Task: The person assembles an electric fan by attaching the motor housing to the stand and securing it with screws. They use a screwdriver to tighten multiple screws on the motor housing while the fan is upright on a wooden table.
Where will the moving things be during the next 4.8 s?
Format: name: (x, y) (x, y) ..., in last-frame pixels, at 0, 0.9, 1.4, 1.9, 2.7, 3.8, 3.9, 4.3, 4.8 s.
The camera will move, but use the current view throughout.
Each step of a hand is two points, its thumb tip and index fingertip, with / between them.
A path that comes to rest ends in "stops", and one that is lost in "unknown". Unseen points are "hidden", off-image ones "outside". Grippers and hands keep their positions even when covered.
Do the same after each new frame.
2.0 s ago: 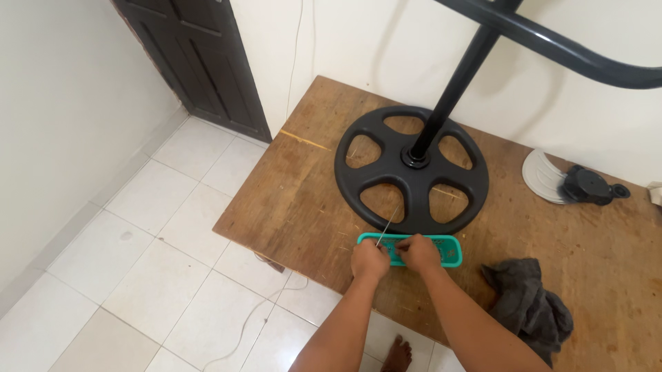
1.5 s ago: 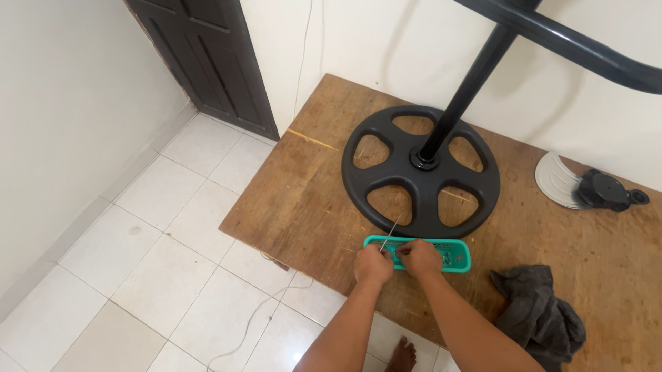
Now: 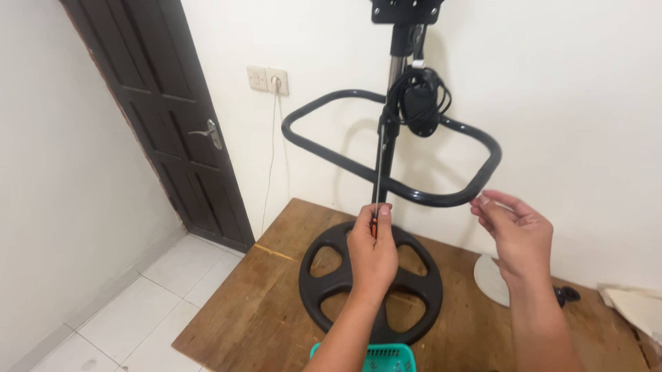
orange-handled screwdriver: (375, 202) (419, 329) (475, 354) (512, 353) (511, 346) (558, 234) (549, 216) (468, 132) (368, 47)
small silver screw: (480, 195) hidden hidden hidden hidden hidden hidden hidden (472, 5)
left hand: (385, 208)/(390, 212) (421, 336)/(411, 342) (475, 357)/(468, 358) (504, 365)/(504, 358) (507, 359)/(505, 350) (556, 249)/(559, 247) (546, 230)/(550, 228) (472, 149)/(480, 153) (391, 54)/(388, 62)
right hand: (486, 202)/(485, 196) outside outside outside/(559, 371) (537, 351)/(537, 348) (597, 226)/(597, 221) (589, 209)/(587, 202) (530, 131)/(529, 127) (473, 11)/(472, 10)

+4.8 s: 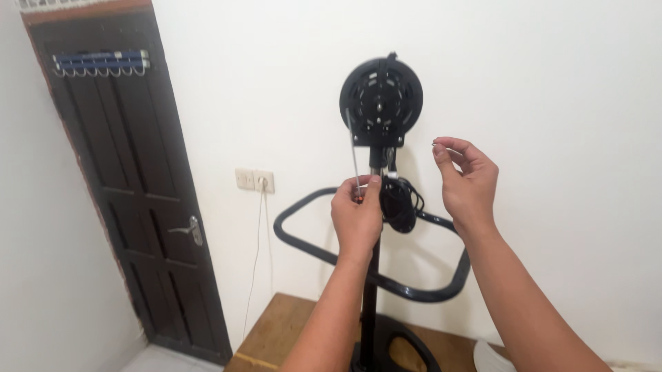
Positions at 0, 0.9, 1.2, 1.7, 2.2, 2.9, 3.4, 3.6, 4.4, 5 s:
orange-handled screwdriver: (356, 170) (339, 127) (339, 124) (340, 123) (339, 126) (338, 125) (340, 125) (342, 125) (326, 124) (383, 156)
small silver screw: (433, 145) (401, 105) (394, 104) (395, 102) (397, 103) (396, 108) hidden hidden hidden hidden
left hand: (376, 177)/(373, 181) (366, 119)/(347, 130) (365, 116)/(349, 130) (367, 118)/(347, 128) (366, 118)/(346, 129) (364, 121)/(346, 131) (366, 122)/(348, 132) (367, 122)/(348, 132) (338, 137)/(330, 129) (383, 166)/(375, 171)
right hand: (436, 149)/(434, 147) (402, 109)/(400, 107) (398, 106)/(397, 103) (397, 100)/(397, 99) (399, 102)/(398, 99) (398, 108)/(398, 105) (399, 108)/(425, 87) (402, 110)/(429, 87) (401, 107)/(418, 93) (406, 111)/(421, 96)

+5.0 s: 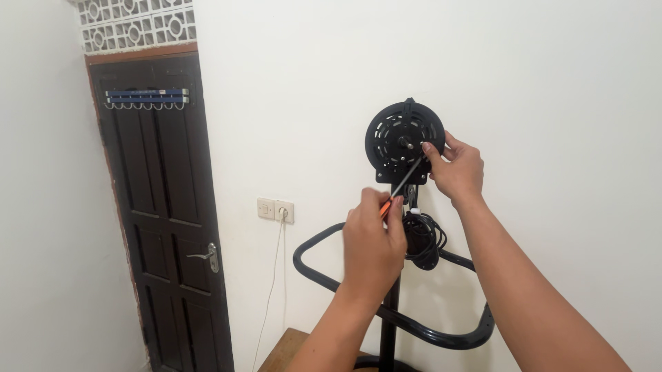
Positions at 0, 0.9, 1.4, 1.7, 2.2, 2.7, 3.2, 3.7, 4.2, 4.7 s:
orange-handled screwdriver: (399, 188) (418, 163) (421, 157) hidden hidden hidden (426, 154) (424, 153) hidden hidden
left hand: (399, 198)/(391, 202) (421, 177)/(415, 179) (422, 175)/(419, 174) (431, 179)/(442, 168) (435, 151)/(433, 144) (433, 168)/(447, 146) (423, 186)/(432, 152) (427, 177)/(413, 173) (422, 173)/(433, 154) (425, 165)/(416, 166)
right hand: (424, 145)/(440, 132) (426, 145)/(442, 132) (425, 145)/(442, 132) (424, 145)/(438, 136) (430, 144)/(431, 160) (433, 146)/(438, 142) (426, 149)/(444, 133) (427, 146)/(445, 132) (421, 147)/(442, 133) (411, 157)/(447, 131)

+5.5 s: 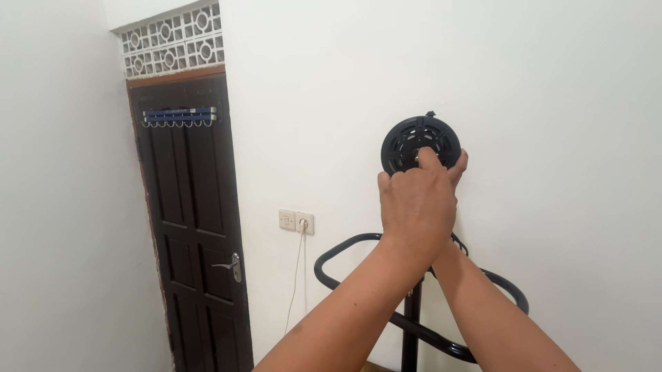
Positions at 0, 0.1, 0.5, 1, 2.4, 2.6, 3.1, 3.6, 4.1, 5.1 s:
left hand: (446, 175)/(430, 180) (447, 177)/(433, 178) (439, 187)/(446, 165) (423, 180)/(418, 179) (421, 174)/(402, 174) (415, 174)/(402, 195) (417, 187)/(418, 188) (403, 168)/(405, 183) (417, 189)/(419, 191) (423, 184)/(400, 187)
right hand: (401, 183)/(433, 162) (398, 183)/(435, 160) (399, 179)/(443, 156) (431, 174)/(409, 186) (414, 185)/(432, 181) (415, 186)/(431, 182) (415, 191)/(430, 187) (413, 184)/(427, 186) (418, 194)/(426, 195) (414, 186)/(436, 181)

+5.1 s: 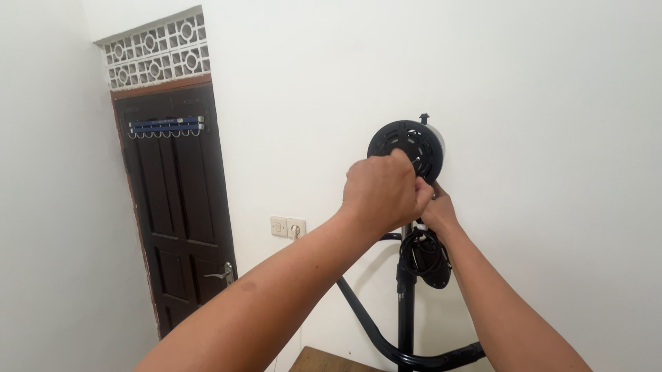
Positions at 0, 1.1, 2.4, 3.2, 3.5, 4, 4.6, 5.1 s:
left hand: (411, 182)/(389, 186) (420, 157)/(416, 158) (408, 168)/(411, 163) (417, 172)/(420, 159) (409, 166)/(403, 170) (404, 166)/(402, 174) (434, 174)/(431, 180) (410, 174)/(409, 174)
right hand: (406, 186)/(427, 181) (412, 185)/(429, 182) (416, 183)/(429, 186) (420, 188)/(432, 184) (423, 189)/(433, 187) (425, 188)/(440, 188) (415, 198)/(415, 178) (424, 186)/(438, 186)

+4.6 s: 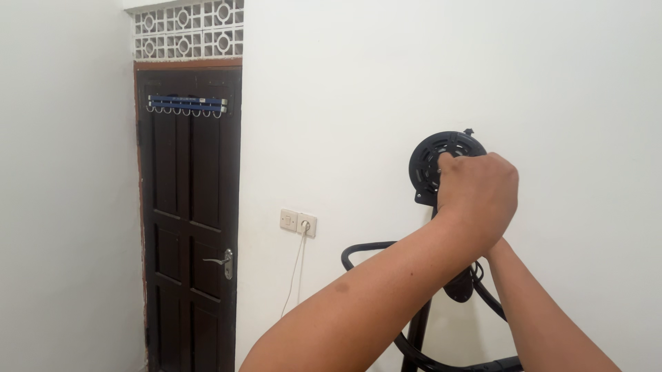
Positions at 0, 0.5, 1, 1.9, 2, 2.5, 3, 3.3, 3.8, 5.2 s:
black pedestal fan stand with motor housing: (426, 305) (426, 305) (426, 305) (426, 305) (426, 305) (427, 286) (425, 282) (426, 286) (437, 287) (438, 288)
orange-handled screwdriver: hidden hidden (428, 192) (350, 309) (350, 327) (386, 349) (392, 360) (393, 360) (397, 358) outside
left hand: (482, 189)/(479, 194) (457, 185)/(457, 185) (417, 201)/(408, 210) (369, 319)/(368, 338) (371, 331)/(368, 352) (408, 370)/(396, 349) (407, 370)/(402, 353) (409, 367)/(399, 352) (415, 365)/(401, 352) outside
right hand: (444, 209)/(443, 189) (451, 198)/(461, 200) (446, 194)/(465, 199) (501, 318)/(518, 306) (542, 370)/(546, 358) (412, 293)/(430, 285) (408, 271)/(416, 283) (413, 277)/(423, 278) (417, 279)/(422, 285) unknown

